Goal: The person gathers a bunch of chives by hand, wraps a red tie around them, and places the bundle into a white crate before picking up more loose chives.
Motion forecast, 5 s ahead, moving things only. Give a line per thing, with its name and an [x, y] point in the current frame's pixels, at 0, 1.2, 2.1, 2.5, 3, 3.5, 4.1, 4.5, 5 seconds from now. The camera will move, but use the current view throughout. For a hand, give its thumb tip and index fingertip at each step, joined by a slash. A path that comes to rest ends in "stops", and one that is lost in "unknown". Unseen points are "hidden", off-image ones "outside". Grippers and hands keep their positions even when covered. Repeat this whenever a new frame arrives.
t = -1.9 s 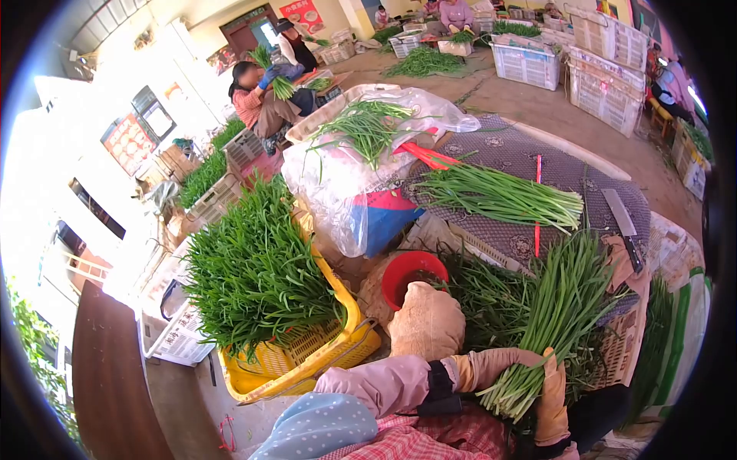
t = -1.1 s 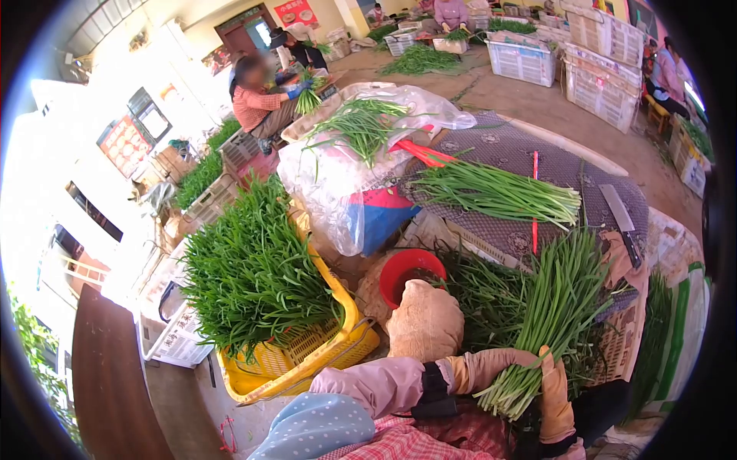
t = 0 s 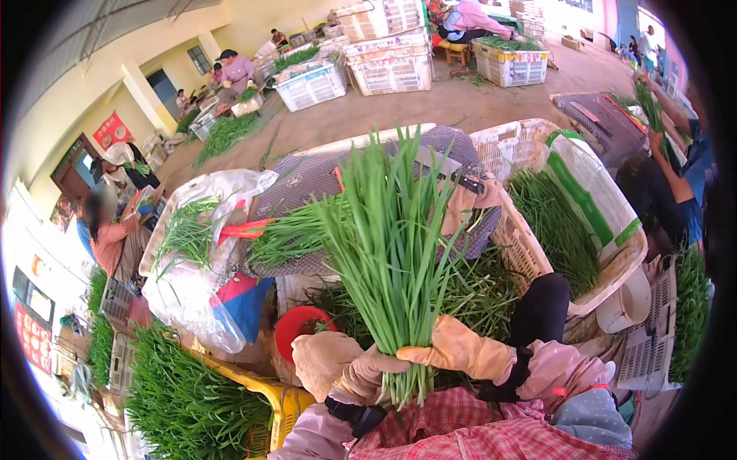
large bunch of chives: [391, 264] [398, 276] [396, 271] [396, 271] [400, 269] [405, 272] stops
left hand: [404, 366]/[421, 333] [427, 315]/[434, 308] [439, 317]/[438, 311] [442, 319]/[439, 313] [440, 318]/[439, 312] [442, 323]/[440, 312] [447, 324]/[443, 314] stops
right hand: [405, 359]/[399, 330] [428, 295]/[451, 275] [397, 268]/[400, 263] [397, 283]/[405, 270] [404, 267]/[409, 262] [415, 268]/[417, 267] [413, 264]/[411, 257] [405, 262]/[409, 252] [407, 276]/[411, 266]

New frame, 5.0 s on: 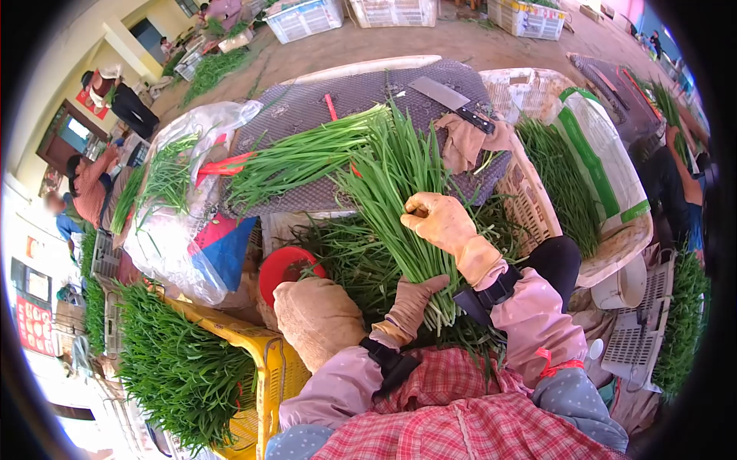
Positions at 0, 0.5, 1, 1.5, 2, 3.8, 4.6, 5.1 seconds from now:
large bunch of chives: [403, 216] [407, 210] [412, 217] [413, 220] [414, 219] [409, 229] [169, 256] [302, 228]
single chive stalk: hidden hidden hidden hidden [481, 163] hidden [398, 120] [398, 120]
left hand: [447, 279]/[442, 267] [441, 275]/[436, 263] [444, 279]/[440, 262] [439, 284]/[445, 267] [433, 293]/[439, 268] [409, 315]/[428, 293] [206, 303]/[230, 267] [330, 287]/[360, 269]
right hand: [405, 220]/[409, 208] [394, 267]/[393, 258] [406, 308]/[401, 297] [426, 162]/[423, 164] [452, 68]/[449, 76] [459, 62]/[421, 61] [436, 293]/[428, 273] [368, 254]/[353, 227]

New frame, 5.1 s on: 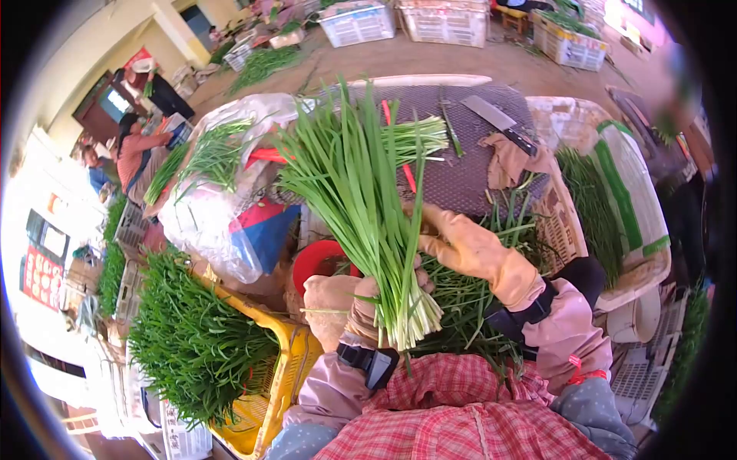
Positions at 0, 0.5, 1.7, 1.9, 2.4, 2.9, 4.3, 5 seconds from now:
large bunch of chives: [366, 213] [419, 235] [405, 235] [425, 248] [477, 87] [392, 90] [376, 139] [377, 142]
red tie strip: [400, 147] [400, 147] [400, 147] [400, 147] [400, 147] [400, 147] [400, 147] [408, 164]
left hand: [385, 270]/[413, 258] [420, 288]/[454, 265] [402, 273]/[435, 258] [438, 285]/[461, 276] [492, 172]/[473, 129] [458, 142]/[446, 121] [387, 148]/[402, 113] [387, 148]/[396, 113]
right hand: [424, 244]/[413, 218] [505, 287]/[500, 275] [511, 319]/[514, 287] [481, 266]/[464, 282] [482, 148]/[479, 126] [432, 131]/[431, 102] [400, 156]/[395, 148] [413, 183]/[420, 184]

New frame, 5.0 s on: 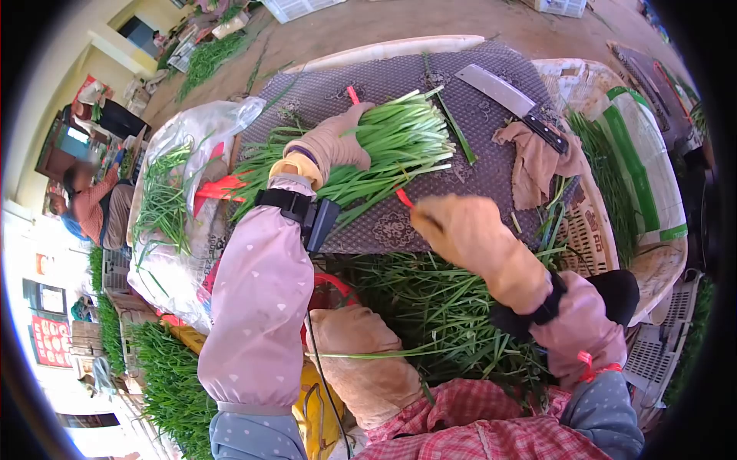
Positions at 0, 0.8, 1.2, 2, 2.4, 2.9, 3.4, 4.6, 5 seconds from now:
red tie strip: [403, 197] [403, 197] [403, 197] [403, 197] [403, 197] [403, 197] [403, 197] [363, 108] [419, 168]
left hand: [366, 167]/[370, 108] [390, 172]/[366, 109] [382, 166]/[370, 118] [387, 170]/[364, 118] [386, 170]/[366, 117] [397, 171]/[374, 113] [391, 165]/[375, 110] [401, 211]/[380, 112] [380, 176]/[373, 104]
right hand: [415, 230]/[425, 224] [428, 300]/[421, 296] [425, 157]/[434, 145] [444, 134]/[432, 140] [511, 262]/[479, 250] [454, 85]/[436, 86] [425, 131]/[419, 124] [415, 194]/[419, 191] [447, 180]/[448, 175]

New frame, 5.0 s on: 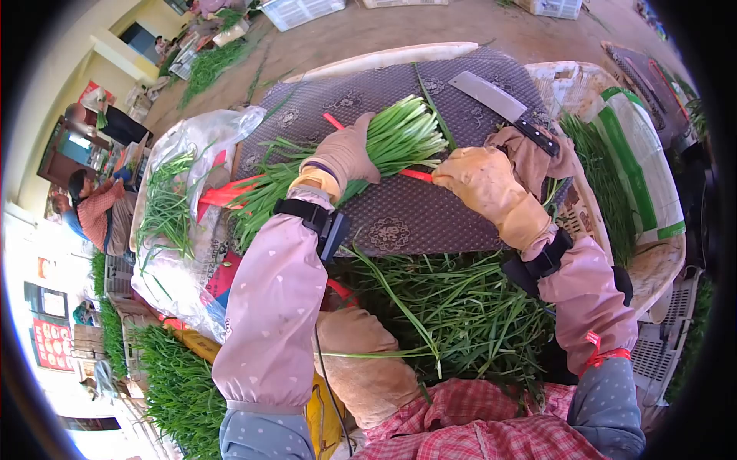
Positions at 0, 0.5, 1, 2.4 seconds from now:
large bunch of chives: [340, 167] [337, 178] [327, 189] [351, 203]
red tie strip: [412, 174] [339, 132] [404, 155] [389, 119]
left hand: [375, 182]/[368, 113] [389, 196]/[366, 122] [414, 179]/[373, 141] [421, 207]/[401, 159]
right hand: [439, 185]/[440, 180] [413, 164]/[418, 163] [380, 124]/[389, 122] [377, 128]/[377, 128]

